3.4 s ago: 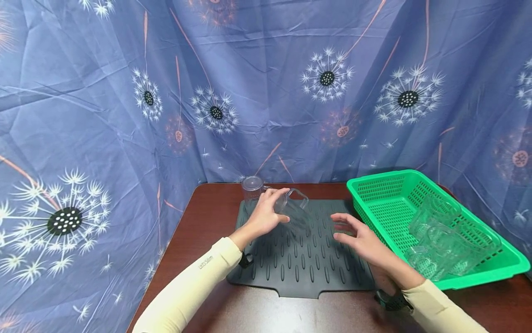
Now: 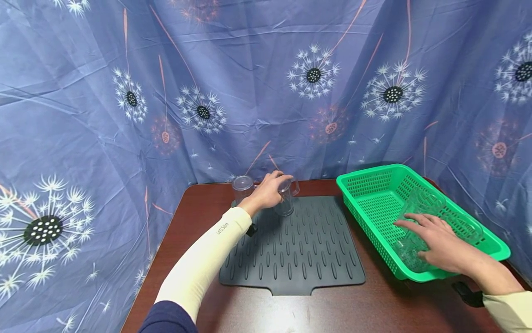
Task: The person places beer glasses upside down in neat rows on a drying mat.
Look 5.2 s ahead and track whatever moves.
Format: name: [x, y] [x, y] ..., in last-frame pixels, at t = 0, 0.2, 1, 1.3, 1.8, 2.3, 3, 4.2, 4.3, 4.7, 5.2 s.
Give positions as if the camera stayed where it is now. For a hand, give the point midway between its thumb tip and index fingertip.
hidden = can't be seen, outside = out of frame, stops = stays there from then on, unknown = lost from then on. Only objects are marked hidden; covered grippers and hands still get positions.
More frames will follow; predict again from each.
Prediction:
clear glass beer mug: [417, 250] [417, 250] [417, 250] [417, 250] [417, 249] [415, 247] [412, 244] [409, 238] [409, 236] [406, 229] [404, 216]
left hand: [292, 189] [293, 188] [298, 184] [297, 184] [294, 184] [292, 193] [289, 217] [279, 247] [279, 248] unknown
right hand: [412, 239] [412, 239] [410, 239] [410, 238] [408, 235] [405, 234] [403, 232] [402, 228] [403, 227] [407, 218] [410, 202]

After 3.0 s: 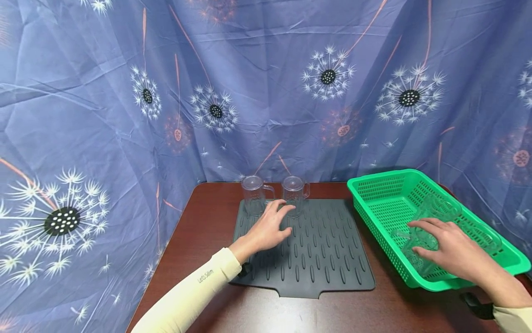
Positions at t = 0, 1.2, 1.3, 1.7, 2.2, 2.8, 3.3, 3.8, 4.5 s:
clear glass beer mug: [427, 252] [425, 245] [424, 244] [422, 235] [419, 222] [409, 209] [395, 203] [378, 204] [357, 210]
left hand: [299, 218] [287, 248] [287, 249] unknown
right hand: [417, 239] [416, 235] [416, 233] [421, 224] [425, 209] [420, 195] [409, 189] [396, 190] [375, 195]

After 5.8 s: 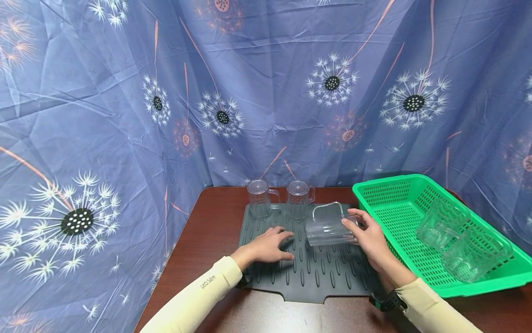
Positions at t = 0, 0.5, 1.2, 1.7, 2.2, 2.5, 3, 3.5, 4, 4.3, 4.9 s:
clear glass beer mug: [332, 231] [322, 234] [319, 234] [314, 232] [311, 229] [309, 227] [309, 226] [312, 226] [318, 221] [319, 217] [324, 212]
left hand: [299, 246] [308, 237] [308, 223] [306, 220] [306, 215] [306, 214] [312, 212] [320, 210] [326, 206] [328, 203] [333, 197]
right hand: [351, 214] [343, 218] [341, 220] [336, 224] [338, 227] [343, 227] [353, 226] [373, 225] [407, 219] [424, 217] [446, 219]

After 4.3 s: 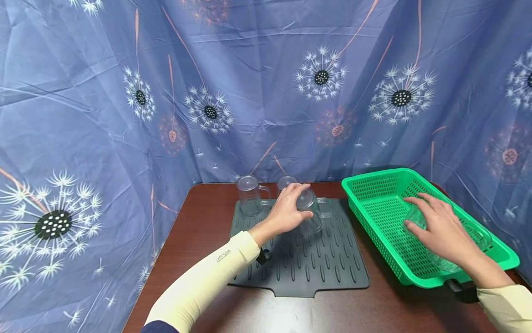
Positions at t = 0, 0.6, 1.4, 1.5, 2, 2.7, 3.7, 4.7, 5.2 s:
clear glass beer mug: [309, 213] [314, 208] [318, 204] [320, 203] [323, 201] [327, 201] [324, 200] stops
left hand: [318, 199] [323, 193] [329, 190] [330, 189] [335, 188] [339, 189] [337, 187] [332, 187] [329, 191]
right hand: [411, 211] [431, 212] [443, 222] [446, 222] [453, 224] [452, 225] [452, 225] [452, 226] [447, 230]

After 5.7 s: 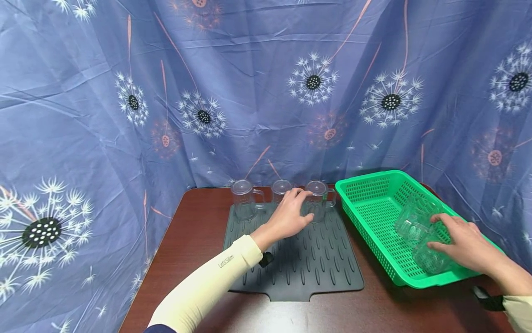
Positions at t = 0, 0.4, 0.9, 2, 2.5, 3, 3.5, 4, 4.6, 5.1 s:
clear glass beer mug: [439, 250] [435, 250] [425, 244] [396, 221] [379, 217] [358, 219] [335, 224] [322, 228] [312, 233] [302, 232]
left hand: [318, 204] [317, 212] [315, 219] [307, 227] [307, 228] [308, 230] [311, 230] [306, 230] [300, 231] [290, 226]
right hand: [434, 233] [436, 233] [435, 227] [422, 206] [403, 204] [380, 207] [357, 212] [343, 215] [331, 220] [321, 222]

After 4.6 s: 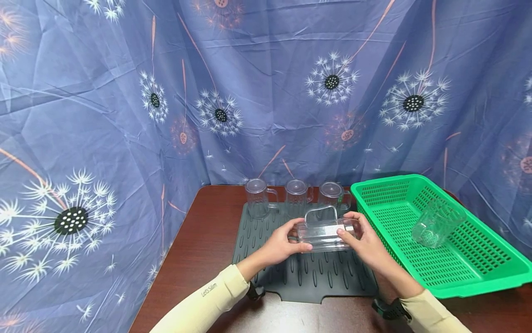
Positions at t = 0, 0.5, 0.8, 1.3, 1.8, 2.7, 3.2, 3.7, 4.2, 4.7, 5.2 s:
clear glass beer mug: [326, 235] [316, 234] [306, 232] [284, 234] [267, 234] [256, 230] [254, 227] stops
left hand: [313, 232] [304, 226] [297, 225] [285, 223] [273, 221] [264, 217] [264, 215] [265, 214] [269, 213] [294, 238] [306, 266]
right hand: [346, 223] [336, 225] [337, 228] [350, 230] [373, 223] [418, 201] [430, 195] [425, 200] [428, 209] [429, 212] [429, 217]

